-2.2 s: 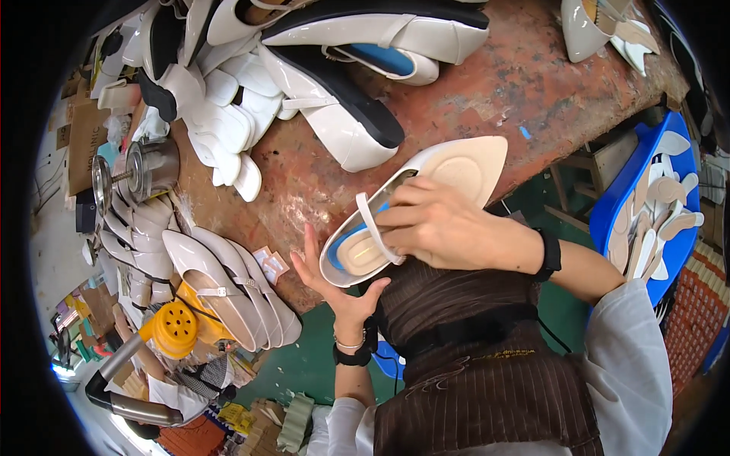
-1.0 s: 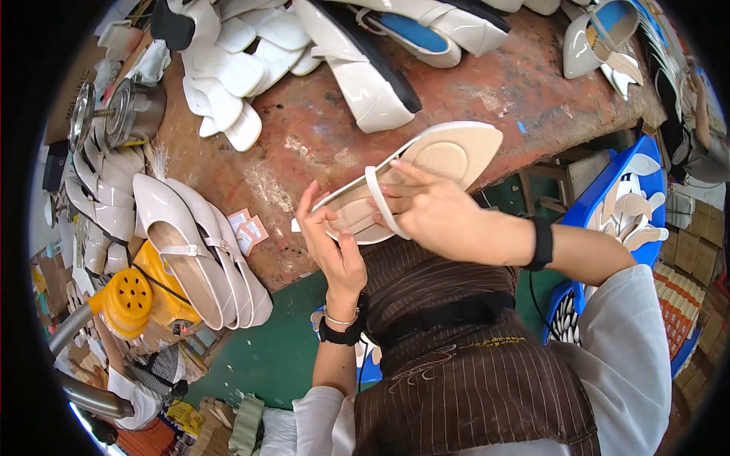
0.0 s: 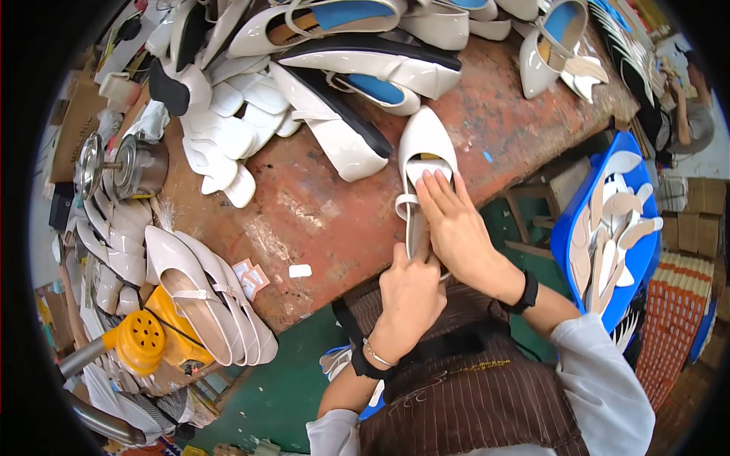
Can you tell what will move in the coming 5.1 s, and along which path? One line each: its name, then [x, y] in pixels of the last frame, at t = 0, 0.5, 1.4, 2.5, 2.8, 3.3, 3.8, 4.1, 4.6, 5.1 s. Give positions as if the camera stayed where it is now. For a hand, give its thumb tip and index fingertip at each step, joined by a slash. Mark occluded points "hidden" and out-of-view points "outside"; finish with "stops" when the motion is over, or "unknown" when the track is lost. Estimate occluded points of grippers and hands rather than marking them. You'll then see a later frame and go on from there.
white pointed flat shoe with strap: [427, 177] [422, 182] [182, 297] stops
beige and white insole: [424, 205] [422, 220] hidden [189, 318] stops
beige and white insole: hidden hidden hidden hidden hidden [500, 151] [370, 158] [379, 163] [383, 198] [390, 228]
beige and white insole: hidden hidden hidden hidden hidden hidden hidden [353, 254] [332, 228] [323, 235]
left hand: [434, 280]/[437, 244] [437, 278]/[437, 254] [222, 344]/[215, 341] unknown
right hand: [427, 205]/[422, 173] [415, 193]/[420, 154] [581, 72]/[578, 76] outside outside [522, 61]/[505, 40] [383, 186]/[374, 161] [392, 190]/[387, 157] [400, 228]/[379, 200] [415, 268]/[394, 242]

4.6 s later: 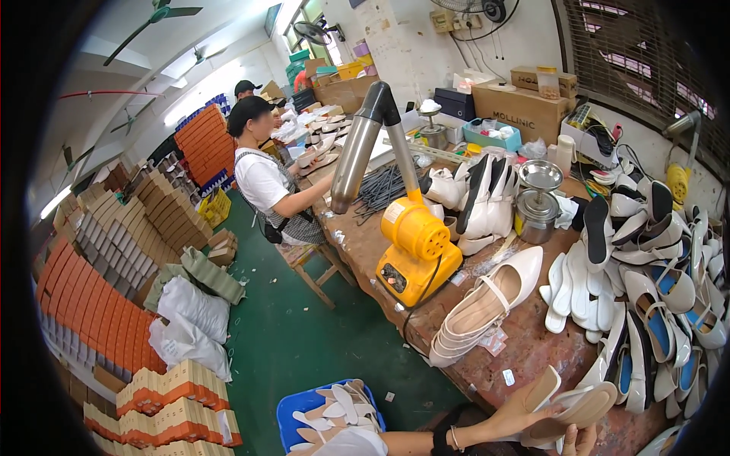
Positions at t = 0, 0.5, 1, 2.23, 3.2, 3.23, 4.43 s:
white pointed flat shoe with strap: hidden hidden [666, 281] [666, 281] [669, 257] [674, 258] [518, 408]
beige and white insole: [582, 410] [568, 421] [572, 454] hidden outside outside [536, 425]
beige and white insole: hidden hidden hidden [614, 452] [616, 421] stops
beige and white insole: hidden hidden [574, 357] [574, 318] stops
beige and white insole: [543, 390] [537, 386] [540, 351] [538, 278] stops
left hand: [557, 410]/[556, 380] [546, 405]/[551, 373] [566, 358]/[562, 330] outside/[622, 445] [687, 265]/[681, 237] [690, 257]/[685, 232] [500, 423]/[516, 348]
right hand: [570, 425]/[576, 410] [548, 443]/[556, 427] outside/[565, 450] unknown

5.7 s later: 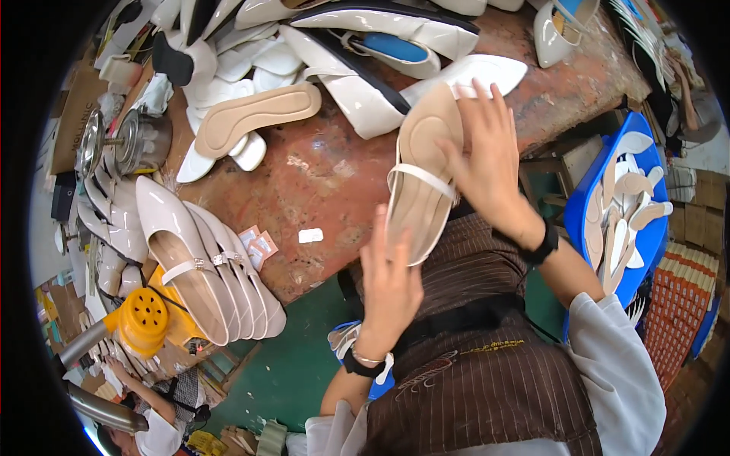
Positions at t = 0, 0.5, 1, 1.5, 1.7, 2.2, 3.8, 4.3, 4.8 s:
white pointed flat shoe with strap: [422, 182] [446, 154] [442, 154] [446, 157] [396, 228] [172, 270] [160, 266] stops
beige and white insole: [425, 171] [453, 187] [443, 162] [451, 197] [391, 185] [172, 291] [166, 283] stops
white pointed flat shoe with strap: [180, 57] [180, 57] [180, 57] [180, 57] [180, 57] [180, 57] [382, 200] [382, 190] [376, 192]
beige and white insole: [473, 78] [473, 78] [473, 78] [473, 78] [473, 78] [481, 106] [508, 148] [418, 191] [412, 191]
left hand: [412, 260]/[409, 227] [466, 251]/[464, 222] [464, 257]/[459, 227] [468, 253]/[465, 218] [380, 350]/[372, 316] [230, 320]/[220, 331] [323, 242]/[295, 229] [385, 260]/[276, 228] [373, 258]/[328, 200]
right hand: [454, 128]/[464, 95] [447, 166]/[438, 133] [440, 187]/[448, 148] [438, 146]/[431, 134] [511, 119]/[497, 95] [487, 127]/[474, 107] [507, 183]/[495, 141] [388, 231]/[375, 218] [373, 239]/[348, 228]

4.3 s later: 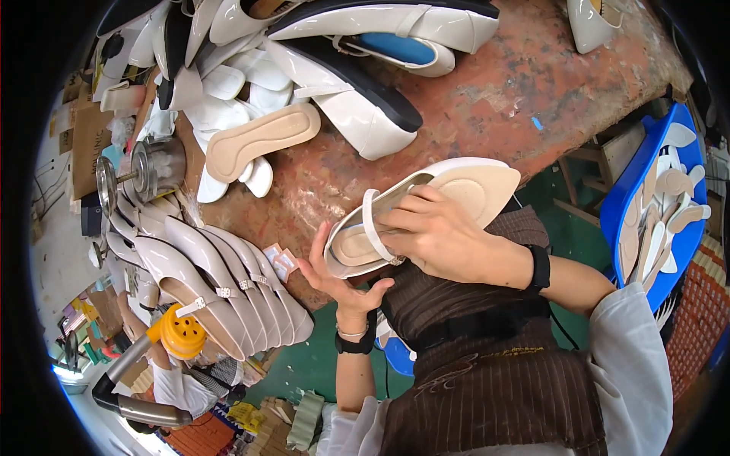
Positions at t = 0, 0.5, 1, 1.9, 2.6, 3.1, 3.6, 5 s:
white pointed flat shoe with strap: [394, 217] [389, 219] [393, 221] [470, 151] [481, 145] [490, 149] [484, 172] [202, 251]
beige and white insole: [433, 214] [426, 217] [422, 211] [468, 181] [481, 168] [493, 186] [489, 188] hidden
nested stack of white shoes: [234, 291] [234, 291] [234, 291] [234, 291] [234, 291] [234, 291] [234, 291] [227, 258]
left hand: [401, 282]/[289, 259] [388, 284]/[338, 228] [360, 247]/[346, 228] [480, 256]/[484, 215] [486, 253]/[487, 220] [495, 249]/[492, 213] [238, 330]/[219, 315] [243, 323]/[238, 290]
right hand: [404, 253]/[390, 241] [390, 260]/[364, 248] [411, 247]/[398, 236] [483, 173]/[470, 138] [475, 156]/[477, 124] [489, 128]/[488, 122] [510, 206]/[502, 171] [266, 297]/[255, 251]

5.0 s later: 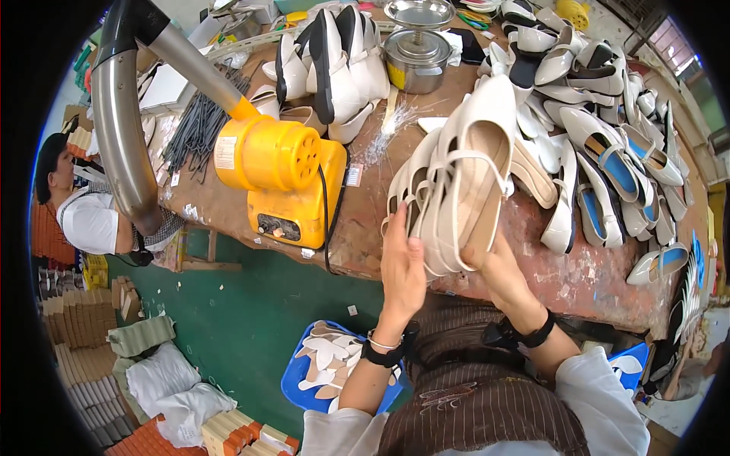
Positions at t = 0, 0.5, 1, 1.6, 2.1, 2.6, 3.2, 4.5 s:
white pointed flat shoe with strap: [481, 171] [531, 191] hidden hidden hidden hidden hidden hidden
nested stack of white shoes: [451, 188] [474, 205] [370, 250] [275, 341] [217, 292] [203, 248] [216, 294] [244, 297]
left hand: [410, 236]/[397, 208] [369, 206]/[387, 196] [294, 313]/[313, 275] [282, 392]/[278, 353] [206, 338]/[208, 309] [172, 291]/[179, 261] [192, 350]/[188, 318] [232, 327]/[243, 300]
right hand: [463, 244]/[474, 211] [490, 235]/[480, 222] [427, 305]/[406, 285] [299, 330]/[303, 337] [431, 190]/[413, 192] [535, 166]/[525, 156] [535, 173]/[524, 161] [344, 380]/[311, 368]

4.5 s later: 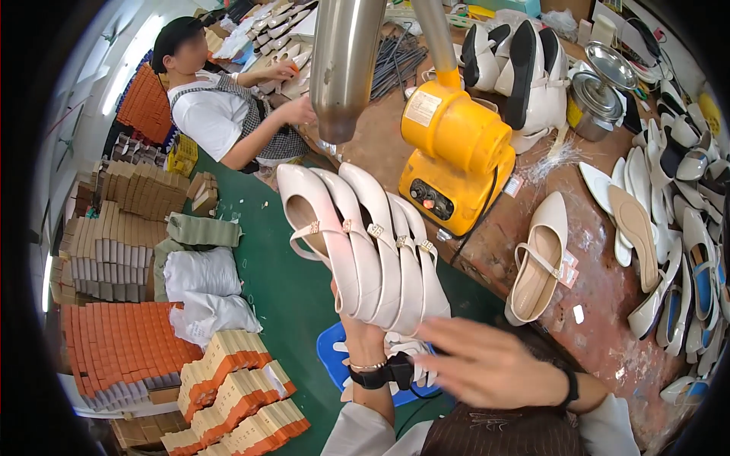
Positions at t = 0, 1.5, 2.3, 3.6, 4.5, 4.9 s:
beige and white insole: [634, 234] [634, 234] [634, 234] [634, 234] [658, 312] hidden
nested stack of white shoes: [365, 251] [334, 227] [352, 117] [465, 137] hidden hidden
white pointed flat shoe with strap: [655, 291] [655, 291] [655, 291] [634, 313] [666, 330] [644, 328]
left hand: [336, 272]/[357, 252] [311, 272]/[329, 241] [326, 131]/[326, 121] [616, 327]/[613, 296] [652, 247]/[664, 253] [601, 326]/[618, 306]
right hand: [444, 368]/[425, 346] [623, 280]/[619, 273] [626, 310]/[625, 301] [627, 339]/[632, 329] [640, 328]/[661, 300] [650, 446]/[670, 412]

